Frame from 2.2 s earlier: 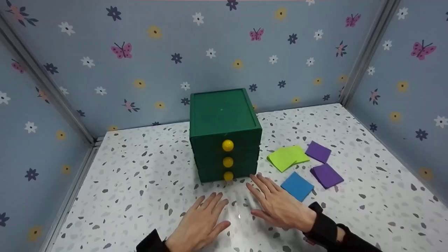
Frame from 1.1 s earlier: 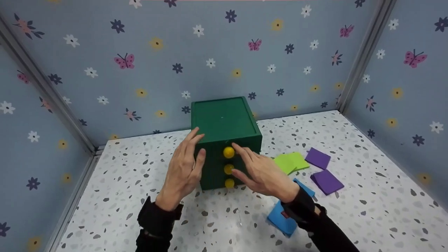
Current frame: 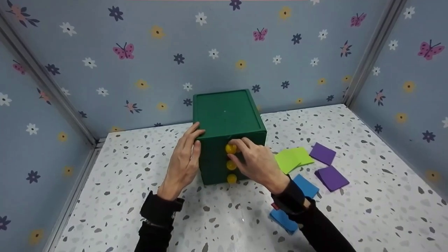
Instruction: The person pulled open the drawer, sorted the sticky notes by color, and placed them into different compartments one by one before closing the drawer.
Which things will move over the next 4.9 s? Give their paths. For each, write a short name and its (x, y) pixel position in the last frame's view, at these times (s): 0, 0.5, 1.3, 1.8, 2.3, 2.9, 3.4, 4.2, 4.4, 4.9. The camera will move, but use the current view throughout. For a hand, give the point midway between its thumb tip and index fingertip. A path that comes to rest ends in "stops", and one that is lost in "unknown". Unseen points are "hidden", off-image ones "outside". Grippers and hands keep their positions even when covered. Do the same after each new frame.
green drawer with yellow knob: (230, 145) (230, 146) (231, 147) (231, 149) (231, 150) (231, 151) (232, 153) (232, 156) stops
right hand: (224, 147) (225, 148) (226, 150) (226, 151) (227, 153) (227, 155) (227, 156) (227, 160) stops

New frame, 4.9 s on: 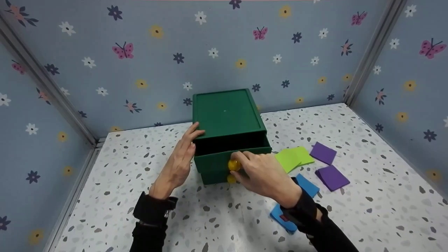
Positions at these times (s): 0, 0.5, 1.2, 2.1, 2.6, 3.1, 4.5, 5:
blue sticky note: (308, 185) (308, 185) (308, 185) (308, 185) (308, 185) (308, 185) (308, 185) (299, 189)
right hand: (228, 163) (229, 167) (231, 167) (273, 140) (281, 137) (285, 136) unknown

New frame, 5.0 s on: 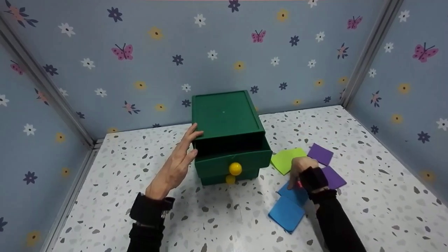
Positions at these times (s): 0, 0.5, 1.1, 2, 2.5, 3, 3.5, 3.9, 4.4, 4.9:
blue sticky note: (296, 190) (293, 191) (298, 183) (295, 151) (289, 126) (266, 133) (258, 144) (255, 143) (250, 148) (249, 151)

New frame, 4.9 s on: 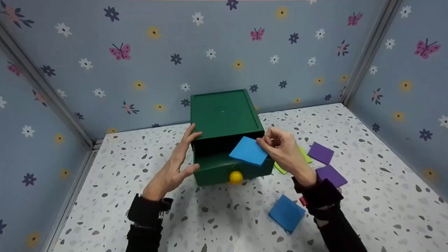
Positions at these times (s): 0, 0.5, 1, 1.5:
right hand: (259, 141) (258, 140) (247, 146) (264, 138)

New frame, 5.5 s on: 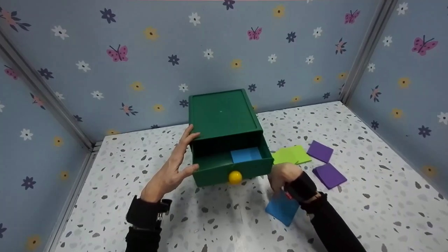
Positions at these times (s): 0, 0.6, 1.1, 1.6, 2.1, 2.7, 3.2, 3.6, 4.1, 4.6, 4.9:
blue sticky note: hidden (282, 199) (283, 181) (281, 157) (281, 142) (279, 126) (277, 122) (264, 125) (256, 129) (248, 137) (249, 145)

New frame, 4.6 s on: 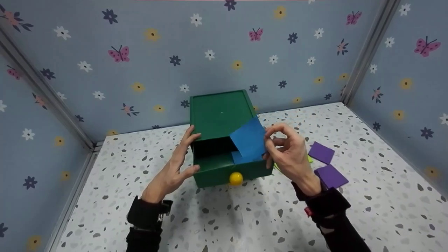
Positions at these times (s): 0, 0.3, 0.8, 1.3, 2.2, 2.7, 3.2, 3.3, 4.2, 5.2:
blue sticky note: (249, 139) (250, 146) (250, 149) (249, 150) (248, 150) (243, 152) stops
right hand: (260, 135) (255, 141) (254, 140) (253, 139) (253, 140) (247, 142) (250, 143) (252, 143) (254, 164) (255, 162)

